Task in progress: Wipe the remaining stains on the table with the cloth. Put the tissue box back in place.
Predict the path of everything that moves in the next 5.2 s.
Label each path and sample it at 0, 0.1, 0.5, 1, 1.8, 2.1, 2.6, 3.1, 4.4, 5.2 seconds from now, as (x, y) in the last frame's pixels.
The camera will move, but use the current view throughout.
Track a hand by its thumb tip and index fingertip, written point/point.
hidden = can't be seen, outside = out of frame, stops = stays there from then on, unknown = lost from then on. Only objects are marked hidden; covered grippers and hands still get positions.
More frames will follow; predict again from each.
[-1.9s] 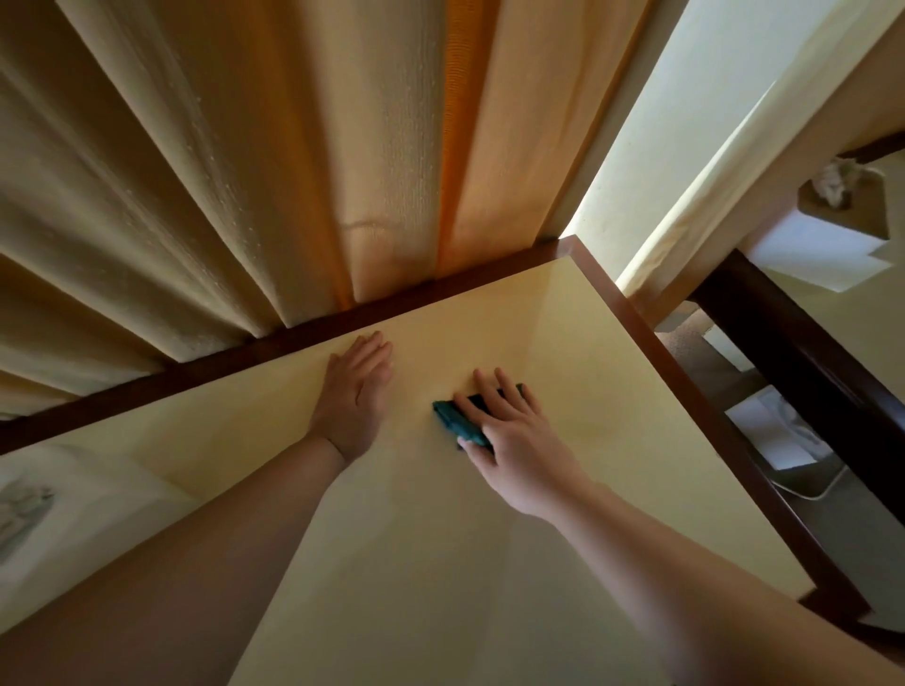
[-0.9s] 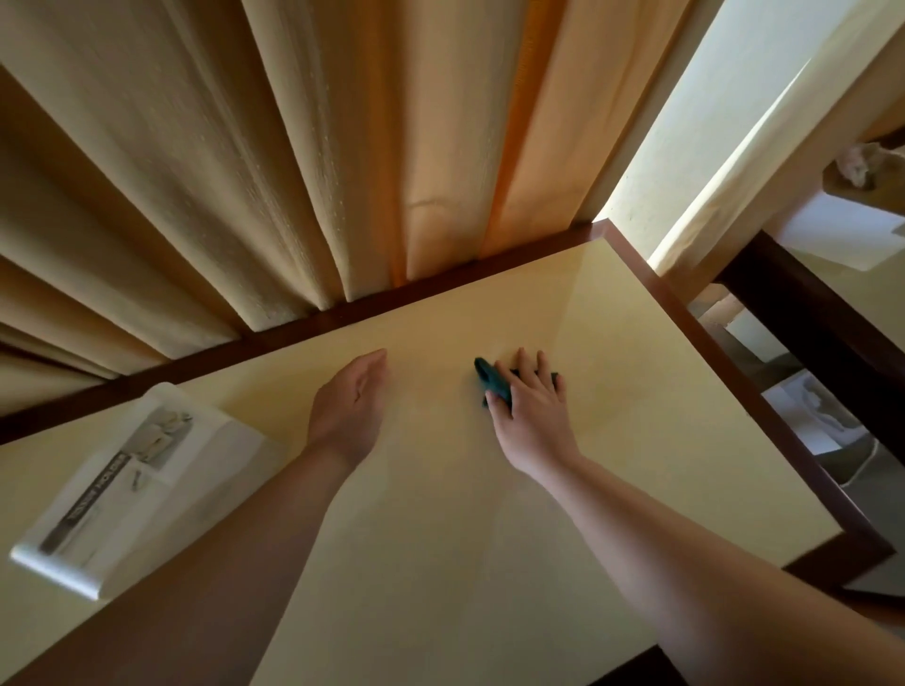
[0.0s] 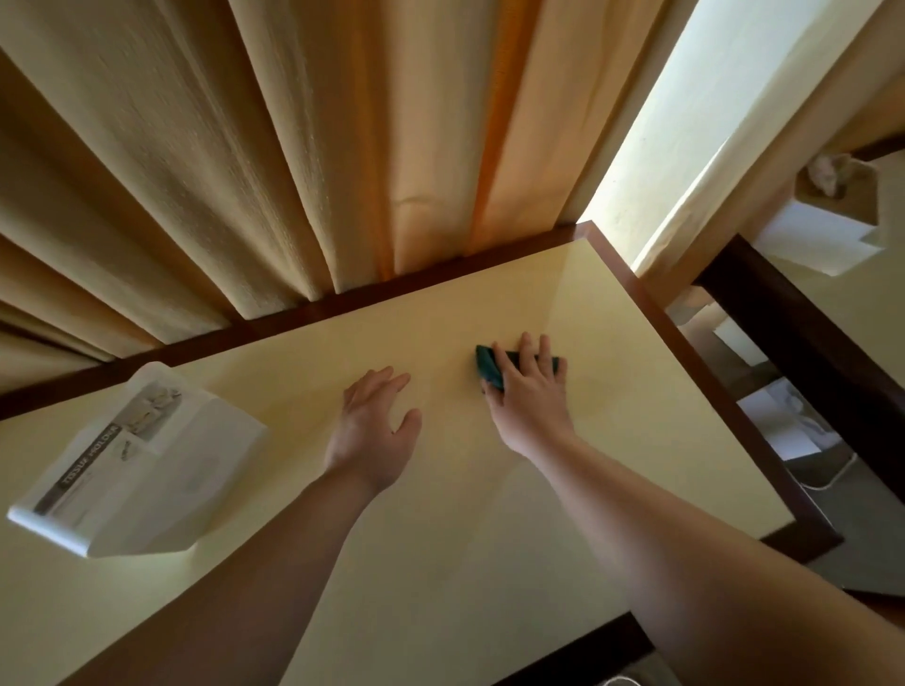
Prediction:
dark teal cloth: (515, 371) (481, 381) (581, 428) (553, 437) (543, 326) (588, 401) (655, 431) (525, 527) hidden (529, 536)
white tissue box with clean wooden lid: (139, 464) (139, 464) (139, 464) (139, 464) (139, 464) (139, 464) (139, 464) (139, 464) (180, 446) (326, 381)
left hand: (413, 406)/(403, 373) (418, 400)/(413, 370) (438, 395)/(422, 370) (448, 374)/(424, 350) (437, 369)/(412, 344) (453, 368)/(429, 342) (446, 429)/(424, 396) (360, 536)/(340, 487) (72, 508)/(11, 479) (282, 482)/(237, 378)
right hand: (485, 376)/(497, 338) (453, 393)/(457, 349) (567, 442)/(567, 396) (550, 460)/(539, 411) (526, 337)/(524, 298) (576, 414)/(570, 368) (632, 444)/(642, 395) (483, 570)/(497, 492) (127, 448)/(169, 366) (337, 440)/(383, 331)

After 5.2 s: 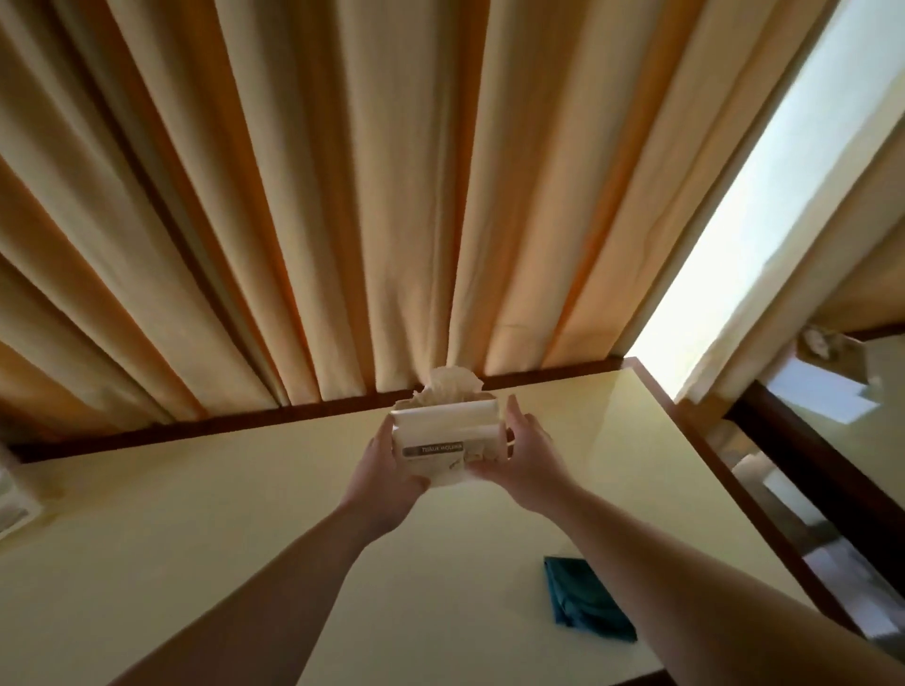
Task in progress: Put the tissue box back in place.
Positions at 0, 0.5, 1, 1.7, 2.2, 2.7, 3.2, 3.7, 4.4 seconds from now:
dark teal cloth: (585, 597) (585, 597) (585, 597) (585, 597) (585, 597) (585, 597) (546, 558) (394, 509) (96, 674)
white tissue box with clean wooden lid: (448, 433) (599, 398) (625, 400) (617, 393) stops
left hand: (428, 485)/(415, 411) (620, 429)/(577, 363) (633, 423)/(605, 364) (605, 422)/(575, 364) (571, 478)/(557, 444) (574, 583)/(563, 552) (511, 553)/(510, 537) (323, 540)/(316, 516) outside
right hand: (468, 461)/(502, 398) (635, 427)/(662, 368) (662, 433)/(698, 374) (660, 436)/(687, 383) (644, 487)/(647, 458) (604, 574)/(601, 549) (576, 552)/(572, 541) (400, 497)/(395, 481) (67, 664)/(60, 657)

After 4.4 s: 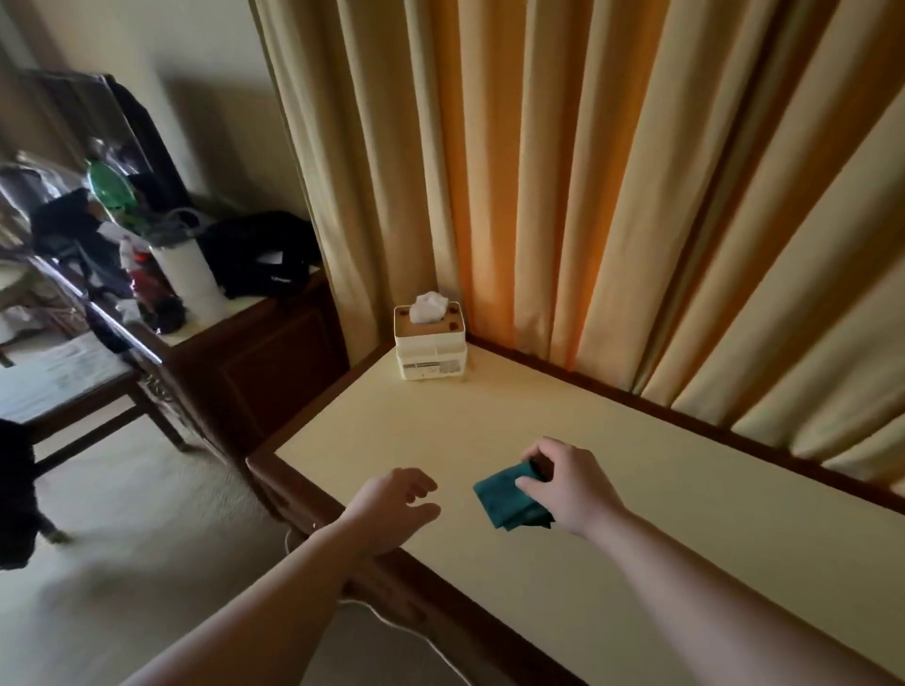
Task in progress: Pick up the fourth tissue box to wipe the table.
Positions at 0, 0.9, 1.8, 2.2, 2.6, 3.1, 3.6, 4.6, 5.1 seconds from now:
dark teal cloth: (515, 496) (456, 499) (456, 499) (456, 499) (456, 499) (456, 499) (456, 499) (444, 507) (456, 482)
white tissue box with stained wooden lid: (430, 341) (430, 341) (426, 335) (428, 337) (464, 330) (502, 381) (507, 397) stops
left hand: (436, 506)/(435, 486) (397, 421)/(401, 410) (413, 357)/(400, 310) (409, 354)/(399, 311) (437, 347)/(439, 304) (470, 401)/(483, 341) (470, 410)/(485, 361) (445, 436)/(451, 422) (458, 408)/(461, 399)
right hand: (521, 480)/(526, 473) (449, 434)/(461, 429) (431, 360)/(467, 320) (439, 358)/(460, 325) (459, 356)/(495, 328) (497, 409)/(515, 385) (496, 427)/(538, 398) (464, 490)/(475, 497) (468, 465)/(476, 463)

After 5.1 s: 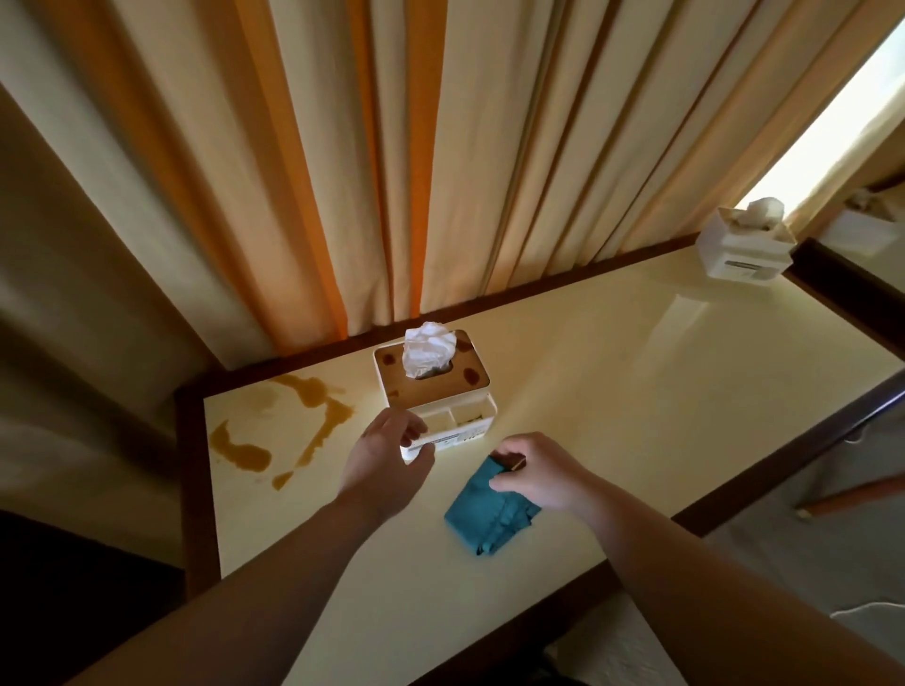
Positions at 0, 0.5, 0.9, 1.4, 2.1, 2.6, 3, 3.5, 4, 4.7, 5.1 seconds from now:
dark teal cloth: (492, 508) (510, 411) (513, 387) (495, 366) (462, 346) (468, 357) (460, 335) (458, 335) (466, 352) (463, 350) (471, 351)
left hand: (430, 446)/(423, 434) (441, 364)/(431, 331) (450, 354)/(443, 325) (438, 350)/(441, 341) (416, 352)/(425, 341) (425, 351)/(421, 344) (424, 355)/(417, 346) (422, 359)/(418, 328) stops
right hand: (492, 484)/(492, 473) (501, 379)/(492, 372) (495, 355)/(487, 355) (468, 336)/(463, 340) (445, 368)/(450, 328) (461, 380)/(459, 344) (453, 357)/(453, 321) (451, 355)/(449, 323) (458, 372)/(454, 339) (457, 369)/(451, 337) (462, 374)/(463, 338)

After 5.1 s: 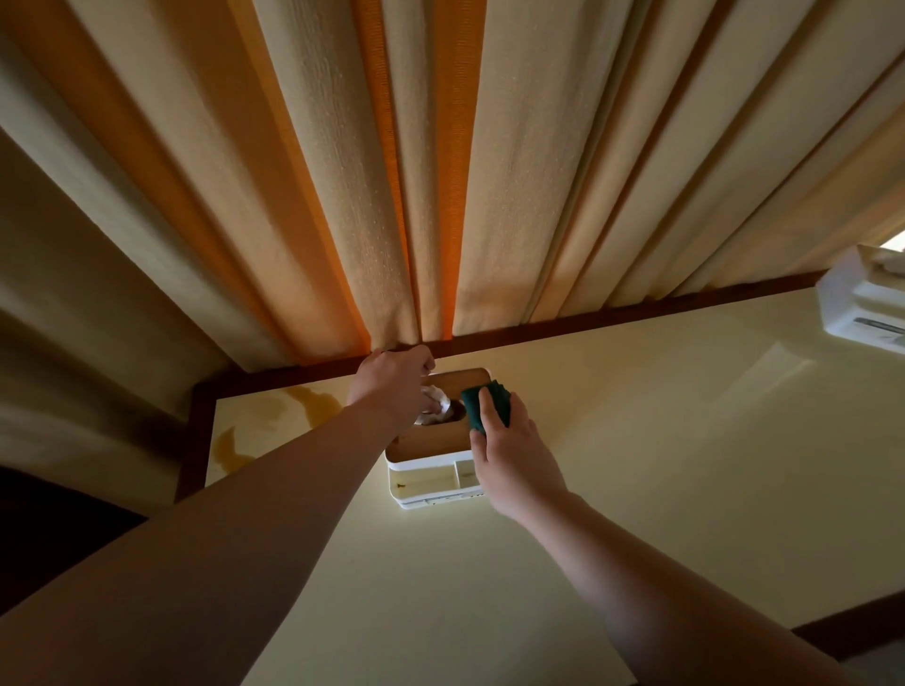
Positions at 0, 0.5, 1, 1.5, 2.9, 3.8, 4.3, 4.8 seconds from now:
dark teal cloth: (486, 406) (474, 377) (478, 396) (483, 413) (512, 418) (481, 414) (481, 413) (489, 444)
left hand: (435, 399)/(430, 366) (431, 396)/(430, 365) (438, 401)/(432, 366) (439, 400)/(431, 365) (462, 404)/(496, 371) (450, 400)/(419, 377) stops
right hand: (475, 428)/(485, 384) (466, 395)/(472, 354) (467, 415)/(468, 373) (471, 432)/(481, 388) (508, 434)/(510, 396) (469, 433)/(470, 396) (469, 430)/(474, 395) (482, 465)/(480, 425)

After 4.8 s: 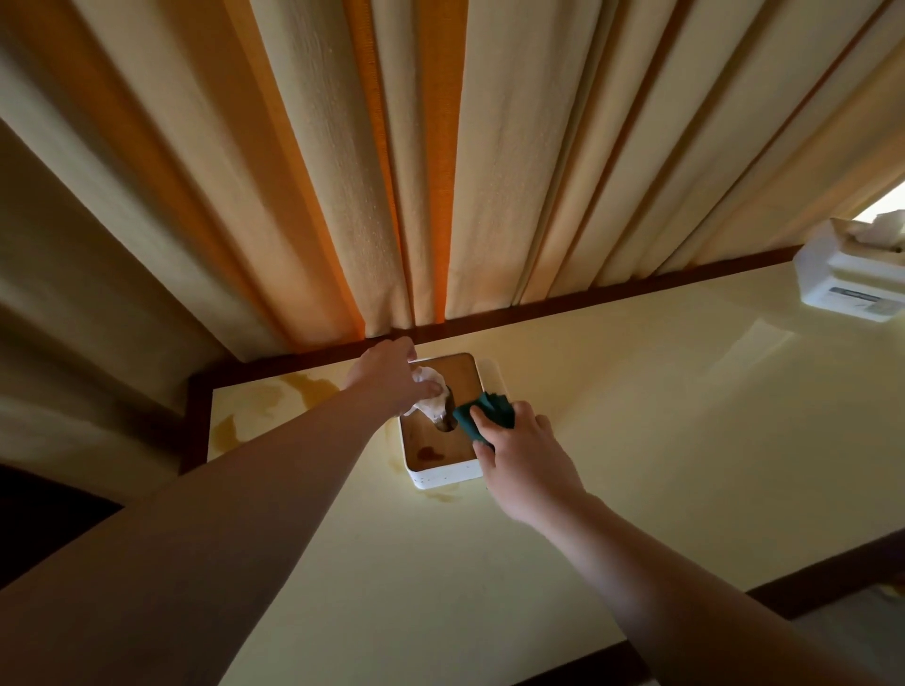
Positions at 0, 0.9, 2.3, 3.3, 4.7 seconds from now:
dark teal cloth: (485, 417) (484, 413) (486, 427) (468, 375) (477, 400)
right hand: (480, 437)/(475, 400) (476, 432)/(476, 396) (480, 448)/(479, 411) (466, 390)/(463, 357) (474, 417)/(469, 384)

